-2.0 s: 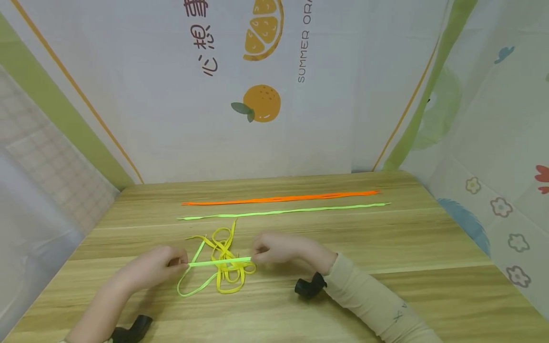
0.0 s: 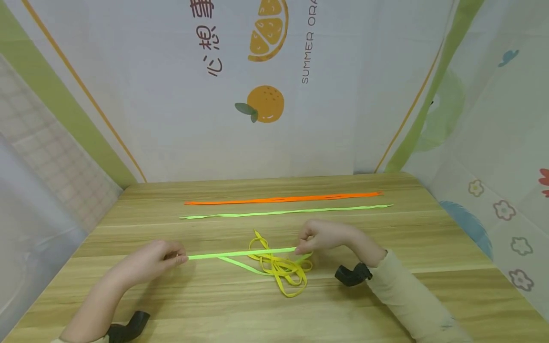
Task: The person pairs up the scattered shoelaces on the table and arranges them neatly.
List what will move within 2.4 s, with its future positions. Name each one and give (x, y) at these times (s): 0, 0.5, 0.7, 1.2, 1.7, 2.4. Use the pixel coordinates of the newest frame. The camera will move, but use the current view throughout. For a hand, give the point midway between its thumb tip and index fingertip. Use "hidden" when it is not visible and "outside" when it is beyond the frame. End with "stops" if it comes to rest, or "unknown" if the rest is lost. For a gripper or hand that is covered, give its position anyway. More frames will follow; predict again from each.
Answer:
neon green shoelace: (262, 252) (275, 249) (277, 247) (279, 245) (279, 241) (282, 227)
yellow shoelace: (288, 272) (306, 274) stops
yellow shoelace: (275, 263) (291, 264) stops
left hand: (182, 262) (182, 261) (181, 261) (178, 260) (179, 255) (177, 240)
right hand: (301, 253) (314, 251) (316, 249) (322, 246) (329, 239) (341, 225)

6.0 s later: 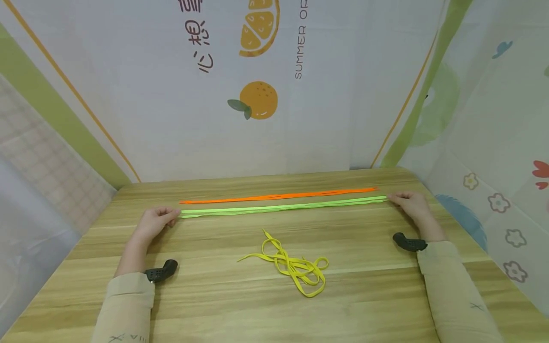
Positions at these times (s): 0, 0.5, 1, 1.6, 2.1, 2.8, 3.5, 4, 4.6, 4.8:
left hand: (173, 216) (172, 215) (175, 215) (174, 214) (174, 214) (173, 212) (176, 206) (182, 203) (191, 204) (196, 207)

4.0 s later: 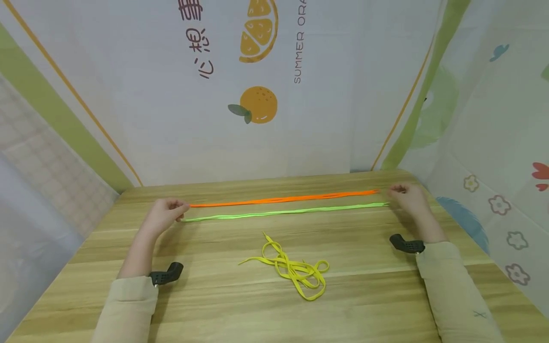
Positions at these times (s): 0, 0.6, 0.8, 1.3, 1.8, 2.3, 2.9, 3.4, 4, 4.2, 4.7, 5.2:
left hand: (184, 207) (192, 208) (197, 210) (209, 218) (226, 226) (242, 236) (259, 249) (268, 257) (283, 259) (288, 260) (291, 266) (288, 269)
right hand: (384, 189) (368, 183) (362, 187) (348, 199) (333, 217) (323, 234) (313, 254) (307, 267) (306, 271) (305, 271) (304, 271) (302, 268)

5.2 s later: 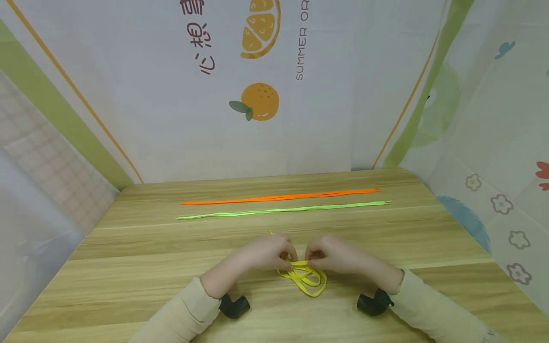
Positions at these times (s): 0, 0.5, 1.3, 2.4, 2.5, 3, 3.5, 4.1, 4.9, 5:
yellow shoelace: (299, 264) (300, 261) (295, 254) (291, 234) (290, 231) (290, 225) (289, 220) (289, 214) stops
left hand: (289, 268) (286, 267) (267, 263) (245, 245) (242, 244) (232, 238) (220, 233) (205, 225) (188, 226) (185, 227)
right hand: (303, 266) (305, 263) (311, 257) (329, 237) (330, 233) (337, 227) (349, 220) (365, 213) (380, 211) (381, 211)

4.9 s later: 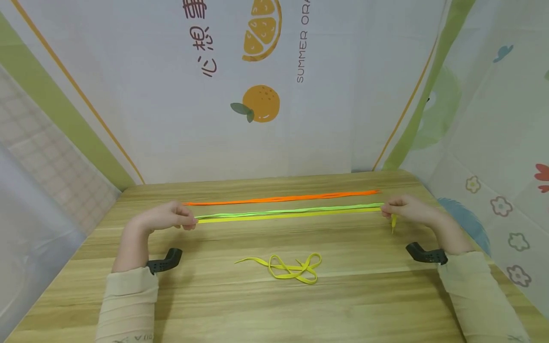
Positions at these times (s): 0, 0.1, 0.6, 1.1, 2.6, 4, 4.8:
left hand: (189, 226) (187, 227) (183, 230) (180, 234) (174, 235) stops
right hand: (380, 212) (381, 213) (386, 213) (390, 214) (390, 217) stops

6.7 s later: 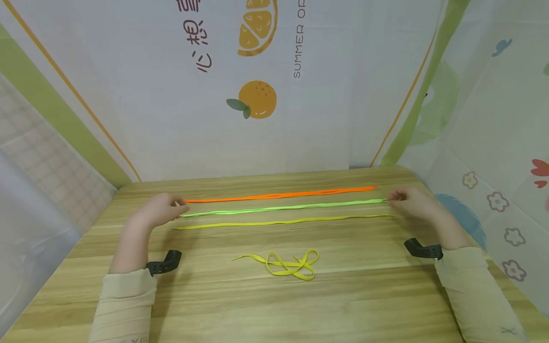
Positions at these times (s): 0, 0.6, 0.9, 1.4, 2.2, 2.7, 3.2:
left hand: (185, 209) (197, 219) (208, 222) (231, 232) (251, 254) (259, 262) (261, 267)
right hand: (384, 201) (373, 199) (363, 204) (346, 215) (325, 239) (316, 250) (311, 255)

